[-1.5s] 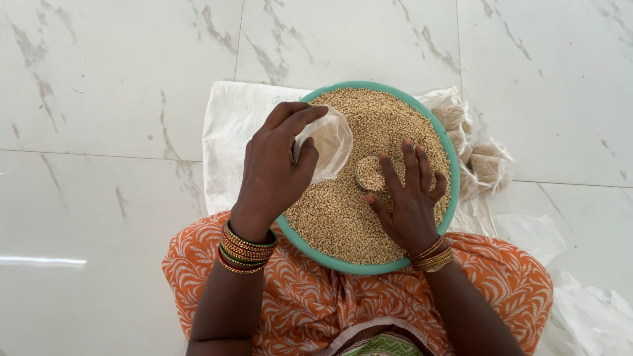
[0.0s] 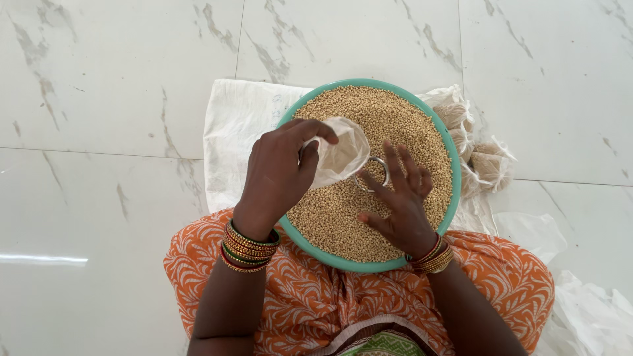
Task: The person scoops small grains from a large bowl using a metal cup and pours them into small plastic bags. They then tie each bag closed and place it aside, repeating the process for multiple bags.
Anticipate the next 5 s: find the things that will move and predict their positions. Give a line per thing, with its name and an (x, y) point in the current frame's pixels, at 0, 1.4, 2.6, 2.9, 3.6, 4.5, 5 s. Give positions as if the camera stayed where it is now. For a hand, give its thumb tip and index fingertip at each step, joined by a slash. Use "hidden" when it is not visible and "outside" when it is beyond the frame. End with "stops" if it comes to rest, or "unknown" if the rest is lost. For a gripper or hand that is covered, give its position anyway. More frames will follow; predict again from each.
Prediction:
small steel cup: (373, 174) (419, 171) (418, 168) (407, 168) (385, 170) (400, 208) (384, 161)
small clear plastic bag: (338, 151) (372, 173) (373, 174) (369, 173) (359, 172) (349, 159) (347, 160)
left hand: (312, 146)/(328, 138) (362, 186)/(372, 146) (360, 187)/(371, 147) (359, 184)/(372, 143) (349, 177)/(366, 143) (328, 163)/(349, 128) (325, 162)/(347, 130)
right hand: (354, 213)/(360, 170) (405, 193)/(432, 147) (402, 195)/(422, 144) (394, 197)/(409, 146) (374, 188)/(380, 152) (390, 205)/(402, 195) (366, 163)/(378, 150)

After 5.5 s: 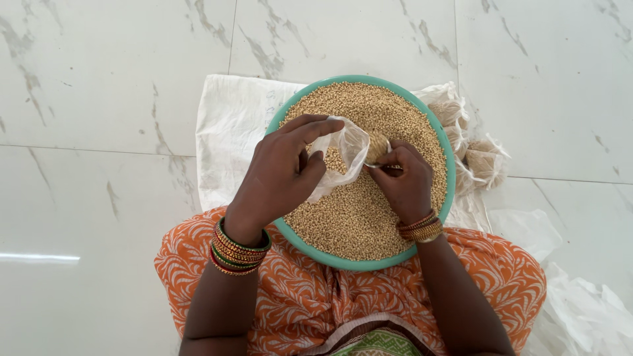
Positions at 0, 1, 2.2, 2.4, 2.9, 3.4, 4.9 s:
small steel cup: (377, 150) (374, 152) (403, 148) (419, 147) (397, 167) (407, 168) (379, 178)
small clear plastic bag: (341, 155) (343, 154) (355, 165) (358, 169) (353, 172) (356, 174) (344, 174)
left hand: (317, 156)/(338, 124) (320, 154)/(340, 124) (334, 162)/(355, 140) (342, 178)/(362, 142) (346, 186)/(362, 143) (345, 188)/(363, 145) (342, 190)/(358, 146)
right hand: (368, 167)/(381, 161) (363, 168)/(374, 137) (384, 164)/(406, 125) (403, 168)/(422, 117) (391, 192)/(412, 148) (397, 194)/(417, 144) (368, 198)/(388, 150)

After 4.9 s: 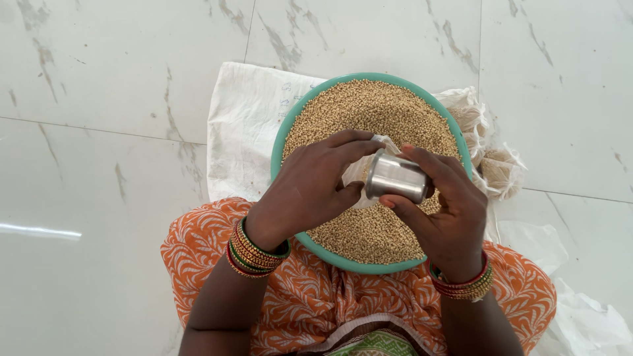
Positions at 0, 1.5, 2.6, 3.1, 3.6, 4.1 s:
small clear plastic bag: (361, 172) (381, 194) (386, 182) (394, 221) (384, 215) (389, 200)
left hand: (358, 188)/(377, 144) (364, 183)/(362, 177) (379, 142)/(387, 156) (410, 181)/(404, 190) (404, 179)/(383, 189) (385, 193)/(382, 183)
right hand: (385, 197)/(408, 150) (406, 208)/(422, 196) (401, 212)/(403, 205) (411, 190)/(420, 181) (418, 182)/(417, 177) (410, 175)/(407, 171)

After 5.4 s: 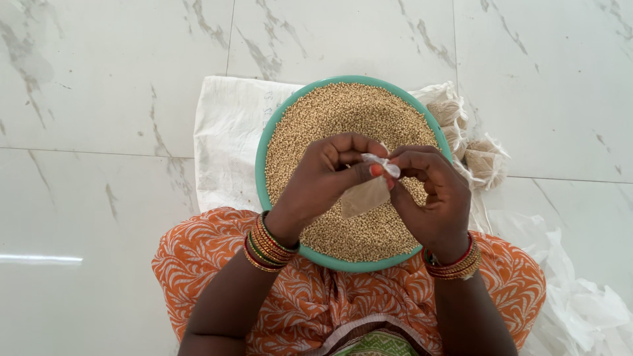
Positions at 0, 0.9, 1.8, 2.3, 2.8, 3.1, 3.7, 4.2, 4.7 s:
small steel cup: hidden (408, 176) (408, 176) (408, 176) (408, 176) (408, 176) hidden hidden (384, 171)
small clear plastic bag: (368, 188) (397, 161) (544, 121) (493, 121) stops
small clear plastic bag: hidden hidden hidden hidden hidden hidden (436, 179) (405, 148) (318, 108)
left hand: (378, 169)/(385, 155) (356, 144)/(356, 142) (348, 136)/(348, 130) (339, 136)/(339, 131) (317, 116)/(317, 111) (284, 98)/(281, 96) (377, 166)/(376, 113) (397, 178)/(394, 171) (295, 96)/(290, 86)
right hand: (391, 180)/(398, 161) (428, 154)/(434, 163) (553, 109)/(552, 111) (500, 126)/(501, 120) (523, 221)/(539, 211) (542, 248)/(553, 248) (454, 152)/(463, 103) (429, 118)/(435, 105) (370, 182)/(368, 161)

